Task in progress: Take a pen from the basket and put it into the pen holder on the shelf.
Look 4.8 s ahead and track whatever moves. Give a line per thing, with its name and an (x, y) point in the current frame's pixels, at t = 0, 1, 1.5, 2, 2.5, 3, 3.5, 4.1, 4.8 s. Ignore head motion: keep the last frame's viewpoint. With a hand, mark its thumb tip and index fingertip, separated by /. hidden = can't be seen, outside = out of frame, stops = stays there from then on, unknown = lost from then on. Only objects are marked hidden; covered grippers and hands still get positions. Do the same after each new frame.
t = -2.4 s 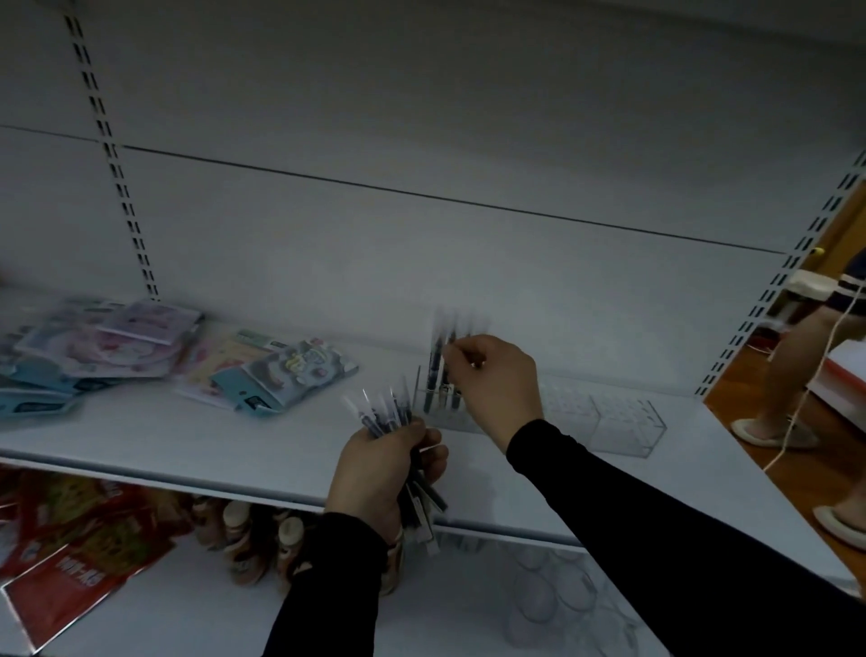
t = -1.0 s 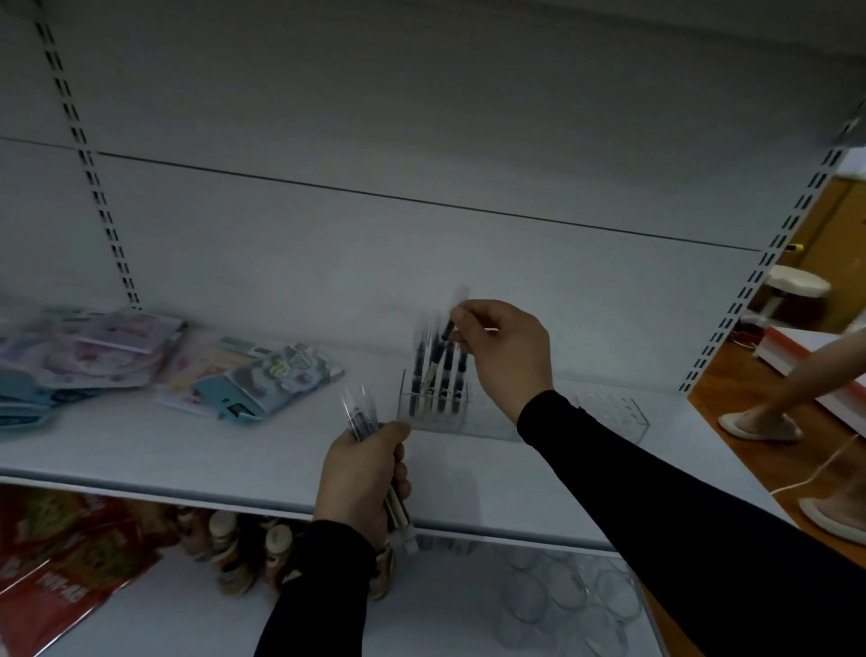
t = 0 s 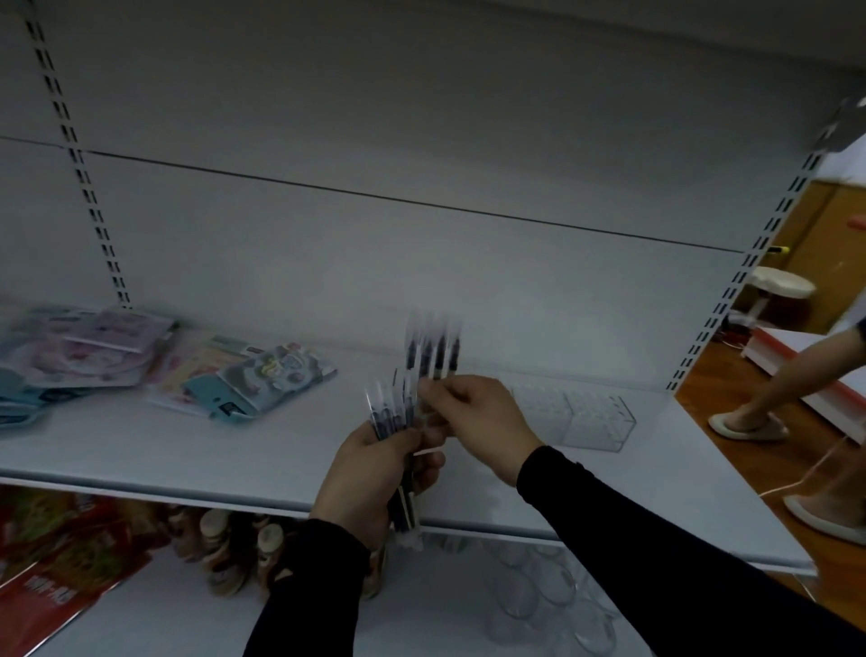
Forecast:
bunch of black pens: (399, 458) (373, 458) (374, 459) (397, 453) (413, 460) (380, 458) (381, 463) (397, 458) (444, 464)
black gel pen: (415, 431) (460, 340) (438, 377) hidden hidden hidden hidden hidden hidden
black gel pen: hidden hidden hidden hidden (445, 432) (484, 338) (456, 361) (450, 380) hidden
left hand: (421, 431)/(433, 422) (389, 424)/(393, 427) (391, 427)/(397, 424) (417, 426)/(425, 425) (432, 427)/(442, 428) (395, 415)/(406, 412) (395, 423)/(400, 424) (410, 433)/(419, 422) (470, 440)/(479, 428)
right hand: (421, 378)/(424, 414) (483, 307)/(473, 312) (453, 344)/(448, 350) (442, 377)/(439, 397) (463, 378)/(457, 397) (513, 302)/(503, 307) (472, 331)/(464, 334) (468, 349)/(460, 354) (469, 398)/(470, 409)

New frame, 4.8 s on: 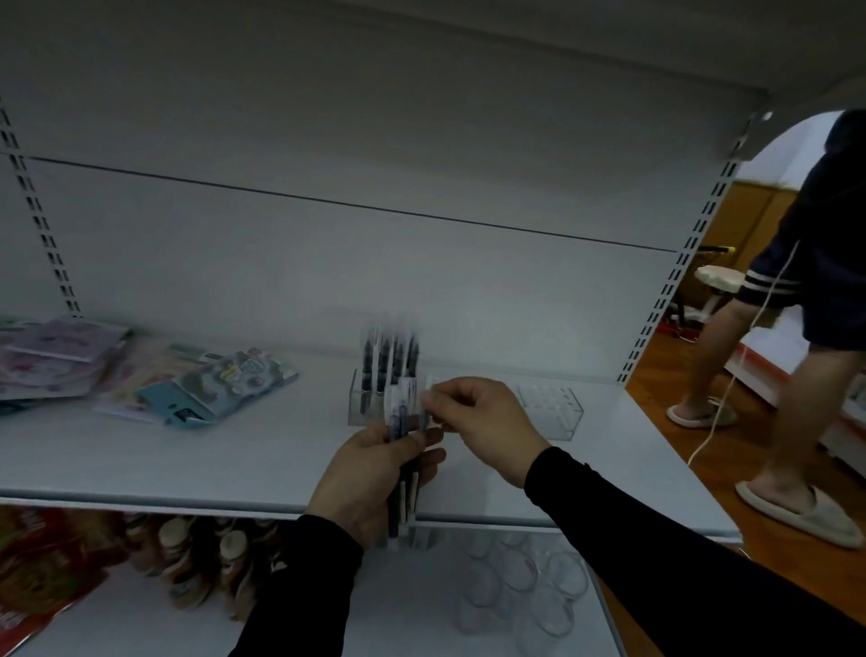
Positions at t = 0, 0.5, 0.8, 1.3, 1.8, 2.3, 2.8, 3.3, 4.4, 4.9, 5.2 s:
bunch of black pens: (399, 458) (354, 457) (354, 440) (351, 424) (377, 424) (430, 449) (381, 438) hidden hidden hidden hidden
black gel pen: (418, 440) (454, 339) (438, 336) (424, 355) (424, 362) stops
black gel pen: hidden hidden hidden hidden hidden (444, 433) (458, 356) (446, 348) (436, 365) stops
black gel pen: hidden hidden hidden hidden hidden hidden hidden (384, 440) (420, 442) (485, 428) (493, 368)
left hand: (423, 433)/(432, 422) (364, 426)/(367, 418) (365, 423)/(368, 411) (361, 408)/(365, 395) (391, 408)/(399, 396) (457, 426)/(458, 411) (394, 421)/(392, 413) (389, 415)/(387, 409) (438, 425)/(425, 415) (458, 434)/(451, 431) (419, 475)/(379, 474)
right hand: (422, 394)/(422, 403) (474, 304)/(465, 311) (453, 303)/(445, 310) (434, 325)/(429, 332) (442, 345)/(436, 355) (439, 382)/(436, 393) (481, 317)/(476, 322) (458, 316)/(454, 322) (442, 358)/(442, 377) (494, 372)/(488, 380) (510, 327)/(501, 335)

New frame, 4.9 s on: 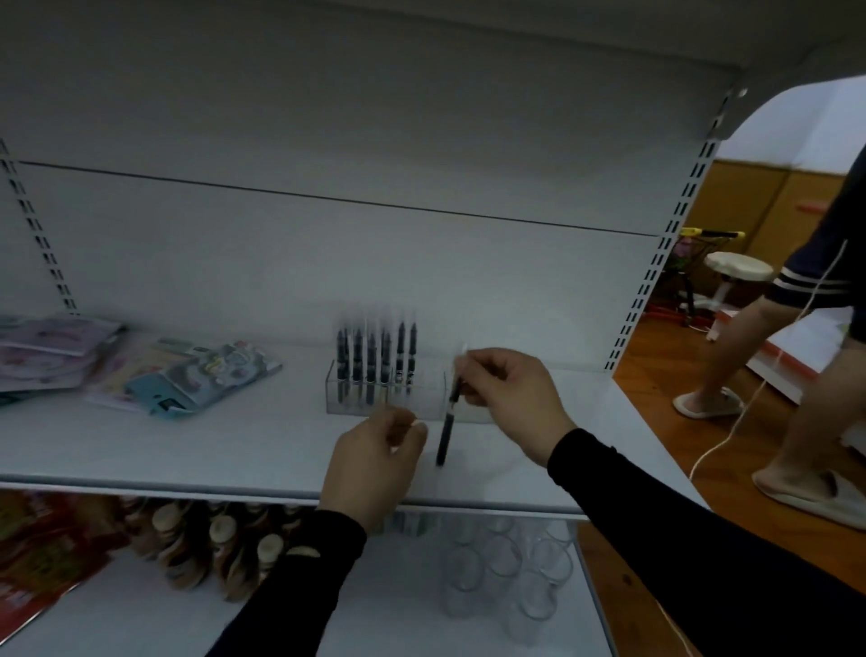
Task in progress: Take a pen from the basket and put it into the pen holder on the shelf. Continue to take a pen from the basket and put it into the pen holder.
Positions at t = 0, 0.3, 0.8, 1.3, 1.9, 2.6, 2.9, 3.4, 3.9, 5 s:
black gel pen: (451, 413) (462, 355) (437, 328) (428, 351) stops
left hand: (423, 420)/(419, 416) (391, 460)/(356, 460) (387, 469)/(353, 461) (389, 467)/(354, 458) (400, 454)/(368, 420) outside/(396, 636) outside outside outside outside
right hand: (459, 358)/(453, 366) (477, 314)/(469, 322) (449, 294)/(443, 300) (435, 323)/(430, 330) (462, 349)/(463, 348) outside/(494, 612) outside outside outside outside

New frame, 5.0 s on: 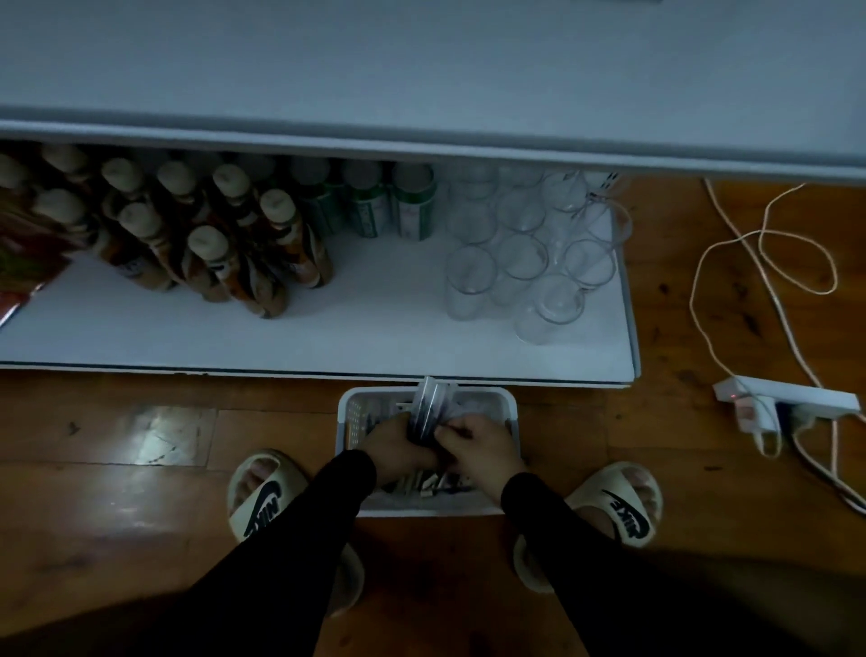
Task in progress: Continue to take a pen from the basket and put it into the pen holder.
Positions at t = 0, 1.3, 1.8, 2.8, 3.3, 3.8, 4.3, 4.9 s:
large bunch of black pens: (428, 423) outside outside outside outside outside outside outside
left hand: (450, 465)/(451, 442) outside outside outside outside outside outside outside
right hand: (435, 428)/(434, 441) outside outside outside outside outside outside outside

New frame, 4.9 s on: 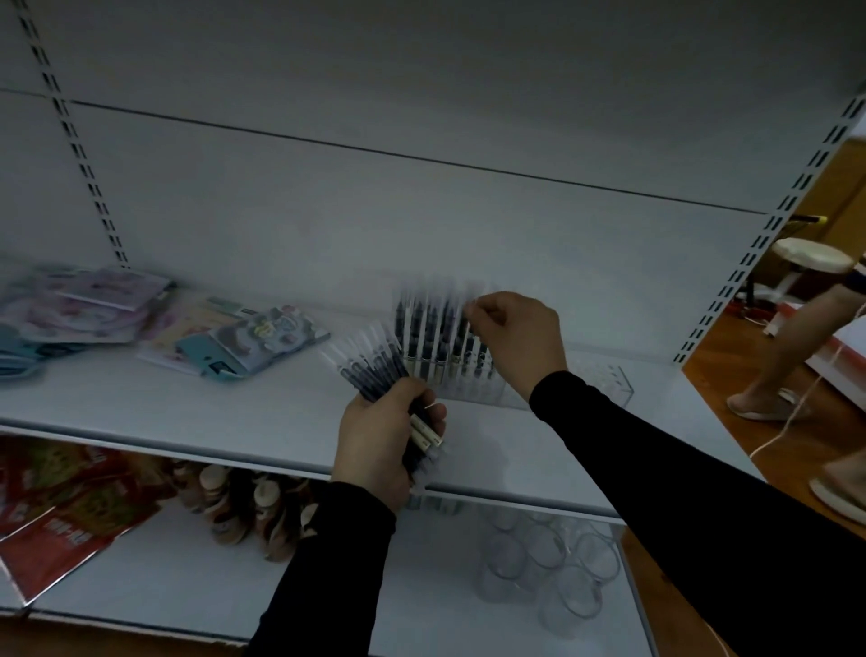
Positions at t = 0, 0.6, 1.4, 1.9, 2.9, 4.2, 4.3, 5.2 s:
large bunch of black pens: (391, 390) (436, 403) (425, 405) (405, 400) (441, 407) (426, 409) (425, 408) (461, 420)
black gel pen: hidden (470, 382) (520, 332) (491, 311) hidden hidden hidden hidden
black gel pen: hidden hidden hidden hidden (474, 395) (505, 321) (499, 325) hidden
left hand: (422, 379)/(431, 396) (475, 394)/(472, 396) (458, 395)/(459, 401) (436, 388)/(436, 397) (475, 397)/(481, 400) (455, 397)/(461, 404) (454, 396)/(459, 401) (500, 411)/(498, 408)
right hand: (473, 303)/(471, 314) (482, 336)/(477, 364) (553, 286)/(548, 290) (514, 277)/(510, 278) (486, 344)/(481, 369) (532, 277)/(526, 277) (520, 282)/(515, 284) (488, 361)/(486, 387)

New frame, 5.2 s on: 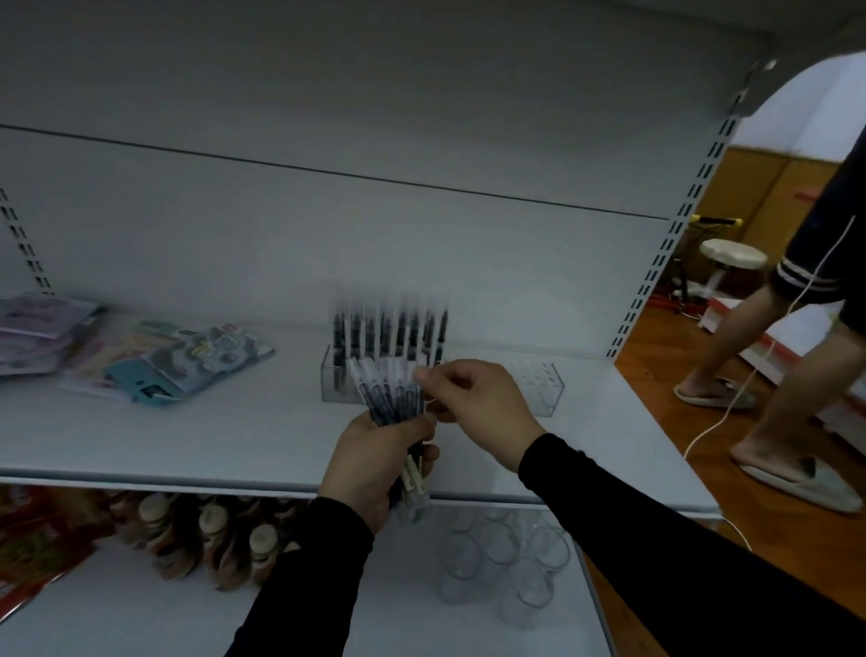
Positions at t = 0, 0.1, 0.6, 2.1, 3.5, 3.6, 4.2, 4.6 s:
large bunch of black pens: (396, 424) (402, 426) (373, 424) (369, 420) (340, 422) (339, 421) (339, 417) (349, 414)
black gel pen: (419, 413) (426, 416) (463, 358) (438, 352) hidden hidden hidden hidden
black gel pen: hidden hidden hidden hidden (426, 326) (417, 323) (398, 353) (397, 354)
left hand: (433, 412)/(432, 410) (440, 416)/(440, 414) (404, 408)/(406, 415) (401, 412)/(400, 418) (367, 400)/(376, 403) (365, 400)/(377, 406) (364, 396)/(370, 399) (374, 396)/(381, 402)
right hand: (419, 365)/(421, 391) (427, 373)/(425, 394) (495, 318)/(477, 327) (457, 325)/(452, 333) (454, 287)/(448, 290) (444, 285)/(438, 289) (404, 316)/(401, 321) (410, 331)/(410, 344)

